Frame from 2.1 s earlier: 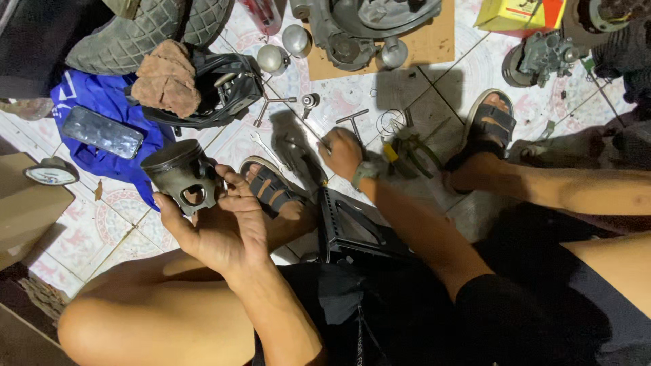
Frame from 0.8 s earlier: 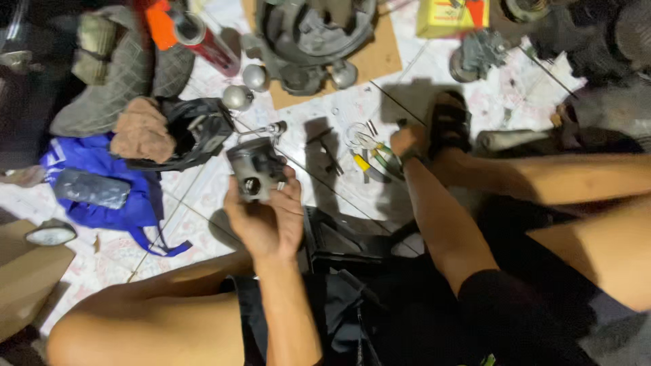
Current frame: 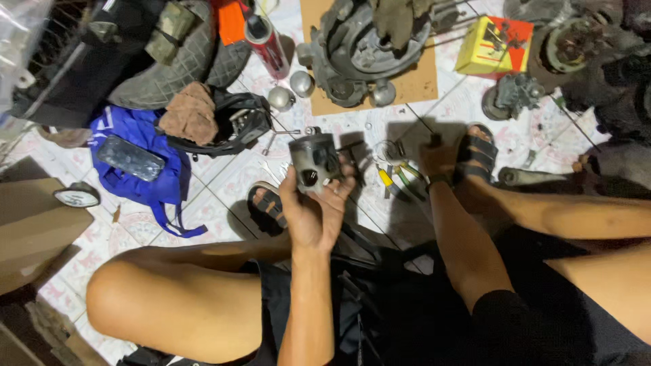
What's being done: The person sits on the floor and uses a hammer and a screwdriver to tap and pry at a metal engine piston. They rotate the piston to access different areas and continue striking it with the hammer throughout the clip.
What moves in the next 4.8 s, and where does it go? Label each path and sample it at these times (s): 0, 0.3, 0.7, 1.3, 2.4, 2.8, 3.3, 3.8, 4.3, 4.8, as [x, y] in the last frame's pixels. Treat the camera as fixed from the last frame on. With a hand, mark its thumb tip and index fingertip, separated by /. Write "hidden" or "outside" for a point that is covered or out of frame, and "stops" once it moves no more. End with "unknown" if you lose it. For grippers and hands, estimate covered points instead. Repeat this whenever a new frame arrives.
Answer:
metal engine piston: [314, 162] [313, 149] [299, 151] [264, 160] [296, 151] [292, 161] [324, 167] [349, 207] [361, 201] [363, 201]
screwdriver with grey and yellow handle: [435, 140] [385, 119] [351, 177] [363, 220] [362, 216] [412, 206] [417, 209] [399, 220] [397, 222] [402, 216]
left hand: [290, 170]/[321, 153] [295, 161]/[311, 149] [281, 157]/[316, 139] [250, 174]/[286, 154] [278, 165]/[316, 152] [262, 174]/[304, 149] [322, 194]/[312, 150] [370, 232]/[333, 175] [376, 223]/[338, 176] [374, 228]/[336, 177]
right hand: [422, 143]/[430, 147] [387, 125]/[392, 120] [340, 198]/[348, 191] [375, 238]/[373, 213] [373, 237]/[366, 217] [429, 236]/[428, 205] [436, 233]/[426, 213] [385, 217]/[382, 212] [384, 207]/[374, 197] [389, 207]/[382, 196]

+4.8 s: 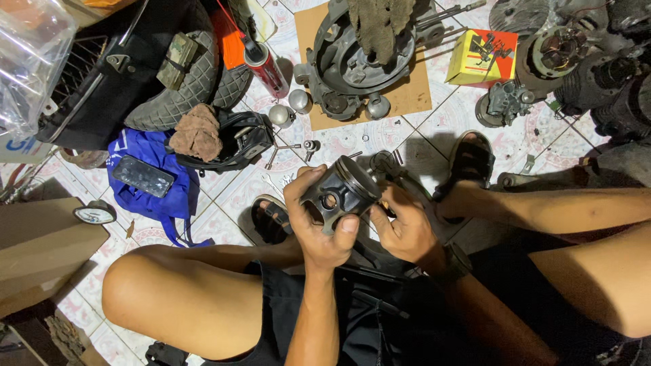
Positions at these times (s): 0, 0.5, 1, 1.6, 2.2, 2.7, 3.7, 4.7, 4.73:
metal engine piston: [341, 193] [343, 200] [345, 200] [342, 196] [343, 192] [343, 191] [348, 191] [358, 190] [358, 189]
left hand: [350, 217]/[316, 172] [352, 223]/[326, 176] [353, 225]/[328, 178] [350, 217]/[330, 172] [355, 210]/[331, 167] [354, 208]/[334, 167] [352, 206]/[334, 170] [364, 205]/[340, 175] [366, 203]/[340, 174]
right hand: [373, 202]/[367, 193] [371, 198]/[371, 192] [359, 192]/[363, 181] [365, 203]/[362, 209] [359, 193]/[360, 213] [370, 203]/[372, 226] [373, 209]/[373, 218] [377, 205]/[377, 222] [377, 203]/[377, 223]

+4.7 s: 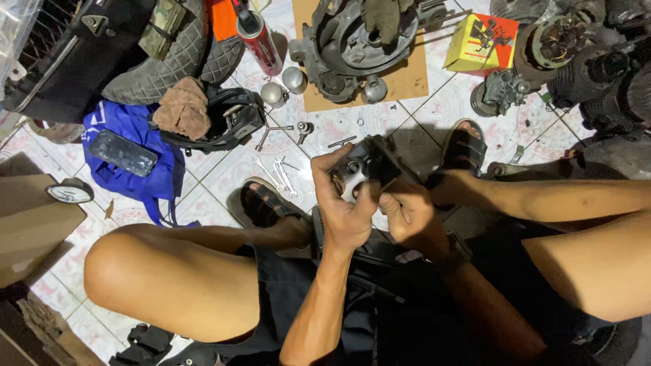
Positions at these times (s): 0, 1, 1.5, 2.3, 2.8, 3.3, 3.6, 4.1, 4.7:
metal engine piston: [363, 169] [359, 172] [375, 184] [374, 175] [354, 174] [349, 175] [350, 174] [328, 169] [318, 176]
screwdriver with grey and yellow handle: hidden hidden hidden hidden hidden hidden hidden [400, 186] [414, 175]
left hand: [372, 183]/[344, 153] [376, 182]/[336, 161] [404, 190]/[354, 172] [405, 191]/[349, 149] [373, 190]/[330, 143] [371, 190]/[334, 141] [376, 197]/[327, 149] [360, 191]/[318, 170] [368, 178]/[279, 148]
right hand: [381, 185]/[379, 205] [382, 180]/[373, 181] [372, 203]/[383, 197] [377, 191]/[376, 203] [383, 194]/[370, 210] [377, 180]/[360, 192] [385, 196]/[365, 199] [389, 184]/[394, 188] [412, 193]/[412, 185]

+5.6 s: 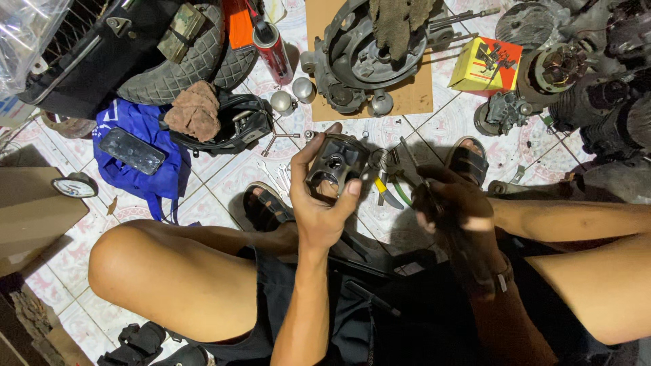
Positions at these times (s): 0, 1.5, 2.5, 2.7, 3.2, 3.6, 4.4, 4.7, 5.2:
metal engine piston: [336, 167] [336, 164] [334, 166] [346, 167] stops
screwdriver with grey and yellow handle: [431, 193] [446, 211] [437, 222] [442, 220] [448, 220] [460, 212] stops
left hand: [356, 181]/[319, 137] [361, 174]/[317, 143] [357, 177]/[309, 144] [368, 180]/[324, 139] [364, 187]/[333, 145] [367, 187]/[333, 147] [372, 185]/[335, 152] [368, 185]/[329, 151] [366, 187]/[326, 154]
right hand: [430, 187]/[416, 172] [456, 258]/[394, 201] [432, 235]/[396, 198] [432, 231]/[413, 207] [449, 239]/[416, 206] [467, 258]/[405, 197] [433, 235]/[406, 190] [443, 234]/[405, 195] [431, 234]/[408, 196]

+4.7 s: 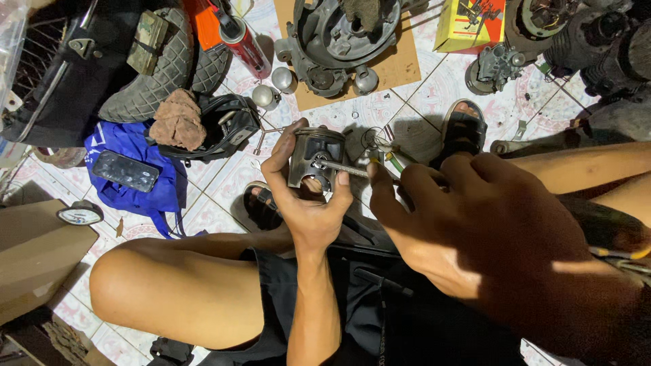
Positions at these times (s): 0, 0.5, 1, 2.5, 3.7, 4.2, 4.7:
metal engine piston: [316, 160] [318, 160] [316, 167] [323, 162] [319, 175] stops
screwdriver with grey and yellow handle: [441, 186] [442, 188] [429, 199] [462, 200] [387, 251] [382, 266] [365, 275]
left hand: [342, 171]/[295, 143] [341, 173]/[295, 146] [338, 178]/[291, 150] [324, 178]/[313, 141] [312, 196]/[311, 151] [309, 201]/[309, 157] [314, 198]/[310, 157]
right hand: [427, 210]/[380, 176] [414, 212]/[384, 176] [438, 227]/[382, 187] [427, 188]/[392, 189] [351, 238]/[350, 216] [356, 244]/[347, 227] [344, 256]/[337, 236]

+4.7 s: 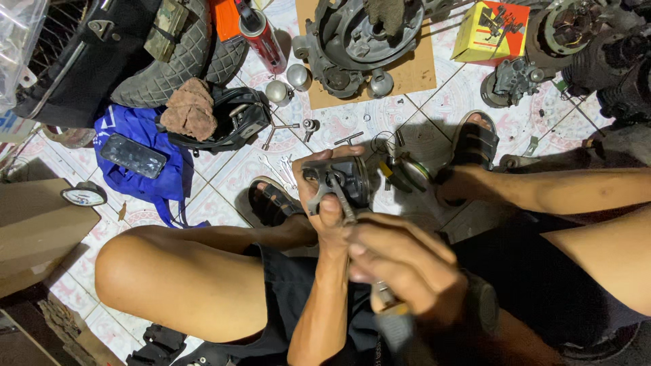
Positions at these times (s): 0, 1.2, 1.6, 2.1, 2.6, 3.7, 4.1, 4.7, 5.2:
metal engine piston: [336, 183] [338, 192] [340, 191] [342, 193] [340, 191] [349, 186] [338, 185] [338, 191] [343, 189]
screwdriver with grey and yellow handle: [379, 287] [407, 297] [418, 292] [414, 297] [419, 285] [424, 287] [452, 287] [420, 277] [418, 259]
left hand: [331, 203]/[328, 160] [345, 215]/[322, 167] [349, 217]/[325, 168] [351, 215]/[325, 168] [350, 212]/[323, 168] [360, 207]/[329, 168] [303, 202]/[339, 163] [298, 190]/[344, 164] [309, 197]/[343, 162]
right hand: [358, 265]/[354, 245] [373, 283]/[375, 252] [380, 277]/[386, 255] [379, 281]/[382, 249] [389, 261]/[387, 244] [388, 260]/[396, 251] [419, 280]/[418, 266] [390, 273]/[385, 244] [392, 242]/[376, 231]

